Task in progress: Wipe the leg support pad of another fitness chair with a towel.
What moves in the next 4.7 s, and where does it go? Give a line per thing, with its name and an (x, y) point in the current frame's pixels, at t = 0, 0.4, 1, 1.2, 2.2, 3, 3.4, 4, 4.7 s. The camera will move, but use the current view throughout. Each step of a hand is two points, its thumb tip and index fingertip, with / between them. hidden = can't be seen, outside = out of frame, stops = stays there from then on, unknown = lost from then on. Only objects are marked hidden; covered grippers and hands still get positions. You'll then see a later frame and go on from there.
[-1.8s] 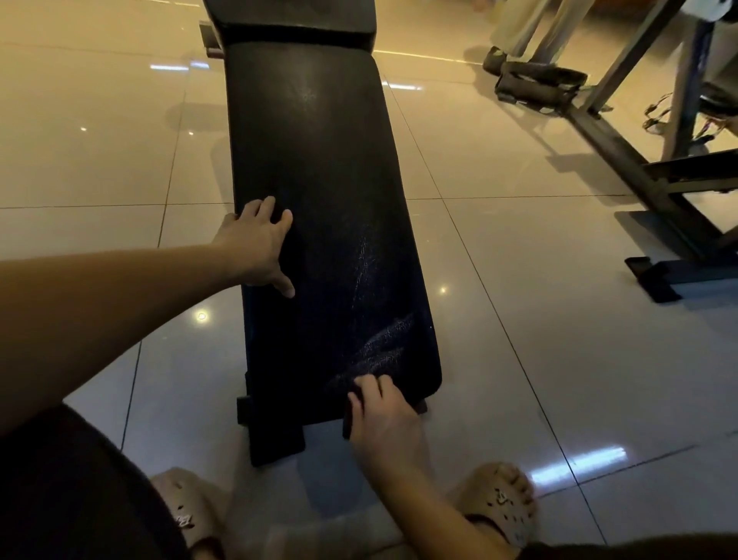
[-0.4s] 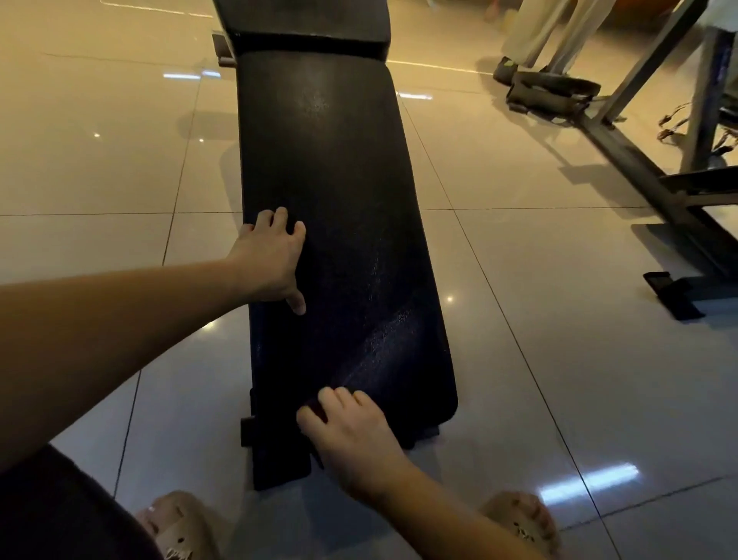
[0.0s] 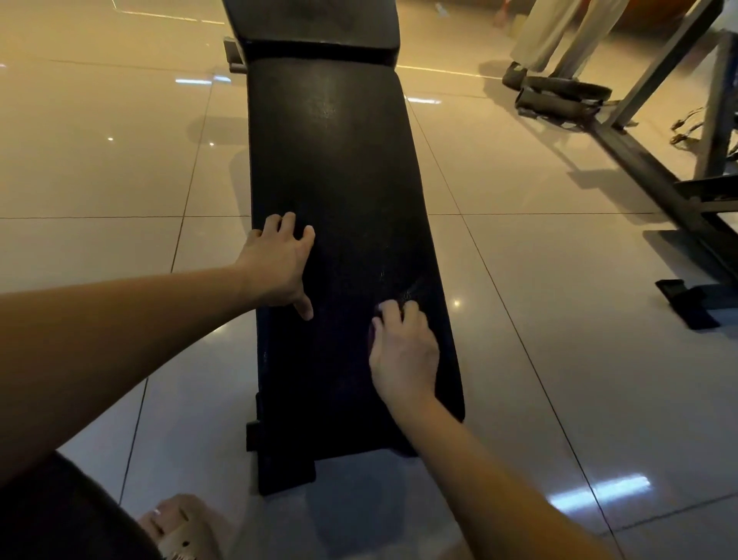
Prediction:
small dark red towel: (381, 326) (427, 299) (433, 299) (346, 340) (438, 367) (417, 381) (434, 350) (419, 339) (409, 310)
right hand: (379, 318)/(384, 310) (423, 289)/(426, 280) (427, 292)/(432, 283) (334, 347)/(339, 336) (440, 355)/(444, 351) (421, 366)/(423, 361) (436, 339)/(441, 333) (419, 331)/(423, 322) (394, 319)/(412, 308)

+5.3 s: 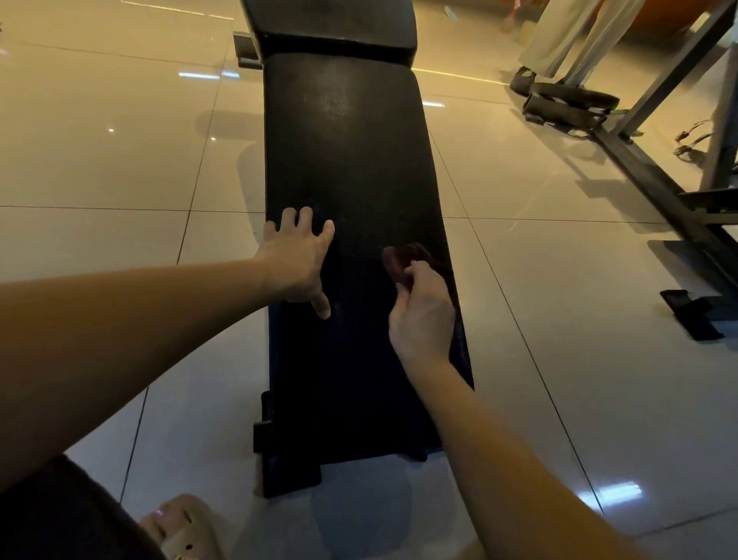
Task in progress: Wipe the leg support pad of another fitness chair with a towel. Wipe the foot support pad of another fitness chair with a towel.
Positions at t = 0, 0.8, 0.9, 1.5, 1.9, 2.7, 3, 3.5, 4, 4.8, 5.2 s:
small dark red towel: (406, 264) (368, 379) (428, 325) (456, 363) (451, 386) (464, 447) (462, 509) outside (355, 529) (438, 458) (382, 479)
left hand: (333, 317)/(332, 218) (335, 316)/(334, 217) (335, 318)/(334, 218) (336, 319)/(333, 216) (332, 315)/(331, 222) (441, 454)/(430, 439) (466, 522)/(439, 504) outside (334, 520)/(321, 520) (429, 453)/(407, 450) (382, 468)/(369, 471)
right hand: (400, 284)/(405, 268) (389, 399)/(377, 382) (451, 346)/(447, 329) (479, 376)/(480, 368) (454, 425)/(446, 409) (485, 431)/(459, 415) (471, 539)/(467, 482) outside/(406, 547) (462, 441)/(472, 392) (458, 417)/(460, 376) (464, 424)/(465, 397)

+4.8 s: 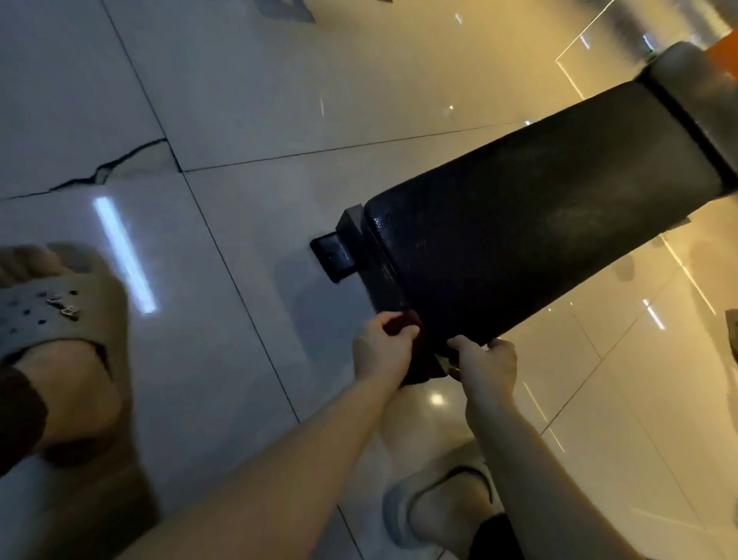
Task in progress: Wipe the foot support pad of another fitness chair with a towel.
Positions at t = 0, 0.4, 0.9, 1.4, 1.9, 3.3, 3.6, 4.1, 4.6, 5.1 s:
small dark red towel: (409, 339) (382, 286) (375, 278) (414, 352) (404, 330) (405, 338) (394, 302) (433, 390) (512, 393) (548, 372)
left hand: (413, 325)/(402, 312) (390, 280)/(384, 272) (385, 274)/(375, 265) (415, 333)/(408, 323) (407, 317)/(397, 307) (413, 333)/(403, 322) (401, 299)/(390, 288) (434, 373)/(419, 359) (531, 394)/(524, 372) (538, 369)/(512, 348)
right hand: (454, 337)/(483, 336) (452, 343)/(471, 342) (436, 350)/(463, 348) (443, 345)/(465, 346) (441, 345)/(464, 346) (442, 343)/(469, 348) (444, 346)/(469, 353) (507, 352)/(500, 361) (532, 363)/(505, 380) (580, 354)/(572, 364)

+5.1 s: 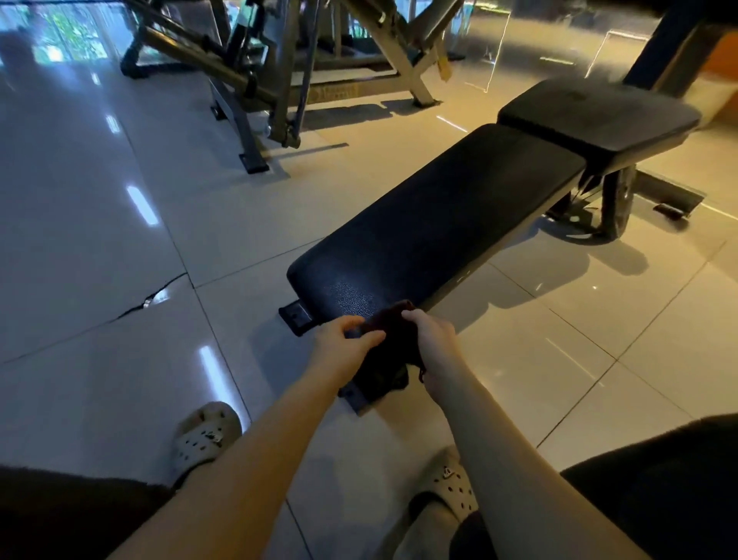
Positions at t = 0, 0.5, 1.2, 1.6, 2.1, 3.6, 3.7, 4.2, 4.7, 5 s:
small dark red towel: (392, 335) (423, 358) (418, 333) (441, 311) (432, 319) (424, 327) (449, 303) (455, 298) (438, 304) (448, 297)
left hand: (382, 334)/(369, 327) (411, 352)/(409, 355) (423, 272)/(425, 246) (428, 272)/(432, 248) stops
right hand: (405, 312)/(400, 321) (425, 333)/(436, 350) (409, 320)/(417, 319) (436, 304)/(436, 301) (431, 312)/(430, 311) (421, 317)/(422, 314) (447, 294)/(448, 292) (453, 288)/(454, 284) (438, 300)/(439, 300) (447, 295)/(448, 297)

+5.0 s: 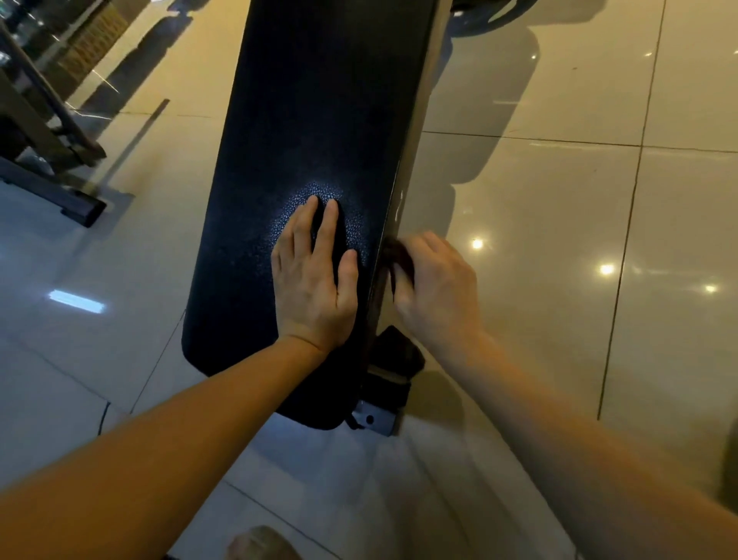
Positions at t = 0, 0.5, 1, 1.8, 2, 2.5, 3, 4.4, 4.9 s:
small dark red towel: (397, 259) (398, 260) (394, 295) (397, 306) (393, 329) (407, 262) (417, 206) (409, 223) (407, 255)
right hand: (394, 259)/(398, 257) (395, 261)/(396, 257) (386, 283)/(382, 273) (393, 291)/(387, 288) (382, 316)/(376, 321) (401, 242)/(402, 237) (412, 187)/(416, 184) (400, 209)/(400, 202) (400, 241)/(399, 235)

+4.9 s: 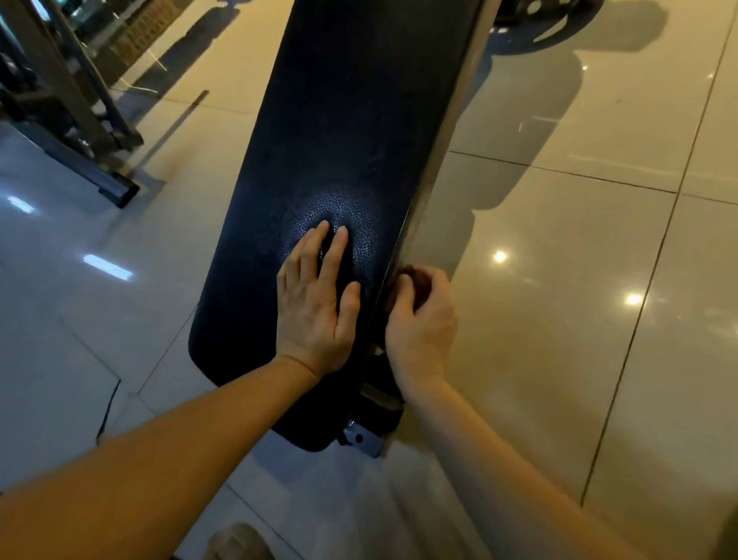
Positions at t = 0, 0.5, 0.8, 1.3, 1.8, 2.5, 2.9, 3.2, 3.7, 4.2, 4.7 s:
small dark red towel: (411, 289) (406, 293) (437, 208) (418, 263) (419, 246) (424, 237) (413, 256) (418, 248) (419, 245) (434, 242) (416, 273)
right hand: (405, 274)/(404, 268) (399, 283)/(403, 278) (435, 198)/(439, 199) (414, 255)/(417, 253) (416, 238)/(419, 237) (418, 232)/(421, 234) (405, 253)/(408, 251) (413, 243)/(416, 244) (410, 241)/(413, 242) (436, 211)/(438, 214) (404, 258)/(419, 252)

